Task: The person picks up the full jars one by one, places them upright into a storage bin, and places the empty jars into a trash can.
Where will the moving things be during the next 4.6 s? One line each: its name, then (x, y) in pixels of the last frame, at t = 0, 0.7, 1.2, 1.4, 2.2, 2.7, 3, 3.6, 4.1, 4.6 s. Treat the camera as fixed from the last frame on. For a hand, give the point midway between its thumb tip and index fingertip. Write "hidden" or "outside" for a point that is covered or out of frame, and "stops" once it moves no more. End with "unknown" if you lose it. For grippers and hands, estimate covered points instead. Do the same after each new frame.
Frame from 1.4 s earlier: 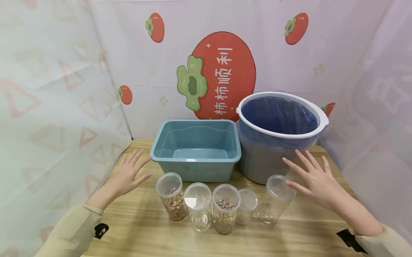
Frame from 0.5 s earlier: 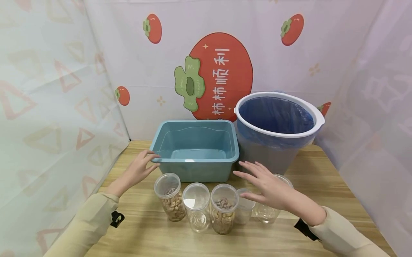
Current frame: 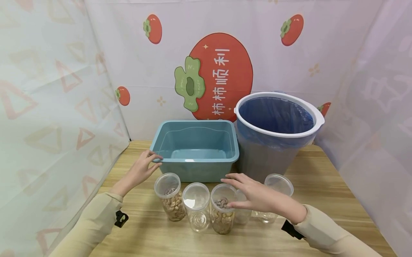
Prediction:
clear lidded jar of nuts: (223, 210) (223, 209) (223, 204) (224, 197) (221, 154) (218, 134) (217, 129) (216, 137) (216, 144) (216, 147)
right hand: (225, 194) (218, 201) (220, 194) (222, 184) (217, 134) (213, 112) (212, 108) (211, 121) (212, 131) (213, 135)

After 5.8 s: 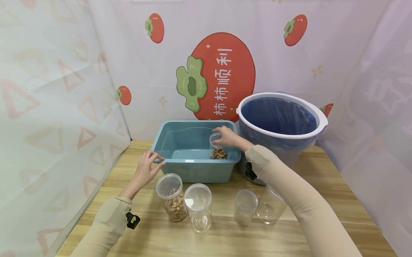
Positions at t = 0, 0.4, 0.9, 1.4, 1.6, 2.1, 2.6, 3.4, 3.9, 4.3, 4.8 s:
clear lidded jar of nuts: (173, 198) (173, 198) (173, 198) (173, 198) (173, 198) (173, 198) (173, 198) (173, 198) (175, 189) (176, 182) (178, 167)
right hand: (212, 138) (207, 139) (197, 145) (186, 156) (180, 162) (169, 176) (165, 184) (165, 187) (169, 175) (170, 165) (172, 148)

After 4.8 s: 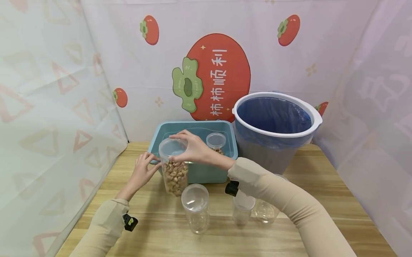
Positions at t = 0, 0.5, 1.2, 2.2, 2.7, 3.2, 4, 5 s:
clear lidded jar of nuts: (174, 168) (180, 153) (185, 134) (192, 136) (191, 144) (191, 148) (192, 152) (193, 154)
right hand: (168, 149) (174, 130) (179, 107) (186, 117) (186, 126) (186, 136) (186, 144) (188, 148)

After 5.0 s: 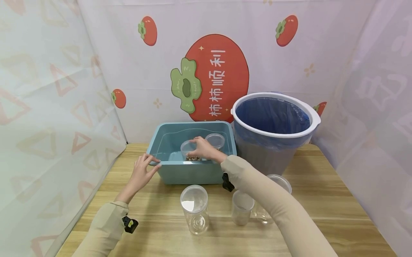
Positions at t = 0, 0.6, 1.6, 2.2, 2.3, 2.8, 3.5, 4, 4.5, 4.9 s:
wide empty clear jar: (196, 210) (196, 210) (196, 210) (196, 210) (196, 210) (196, 210) (201, 206) (200, 188) (204, 166) (206, 143)
left hand: (159, 166) (159, 165) (185, 193) (195, 202) (195, 202) (198, 203) (200, 196) (199, 177) (196, 152) (193, 130)
right hand: (187, 149) (193, 153) (246, 138) (281, 137) (284, 137) (289, 138) stops

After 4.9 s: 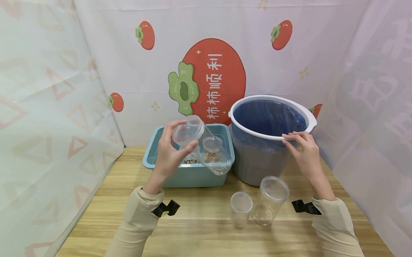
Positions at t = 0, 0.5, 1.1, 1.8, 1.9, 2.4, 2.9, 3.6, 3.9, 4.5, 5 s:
wide empty clear jar: (203, 146) (203, 119) (211, 97) (237, 101) (239, 103) (246, 112) (252, 119) hidden hidden hidden hidden
left hand: (191, 132) (186, 107) (193, 87) (230, 93) (234, 95) (243, 103) (250, 112) (241, 120) (239, 128) (243, 151) (246, 173)

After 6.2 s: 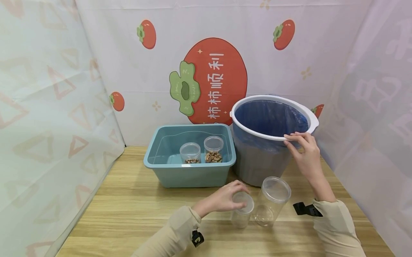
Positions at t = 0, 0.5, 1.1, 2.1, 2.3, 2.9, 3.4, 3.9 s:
slim empty frosted jar: (241, 211) (241, 211) (242, 212) (239, 199) (239, 195) (238, 182) (237, 169) (235, 155)
left hand: (249, 201) (250, 206) (249, 208) (243, 190) (241, 185) (235, 173) (231, 163) (227, 152)

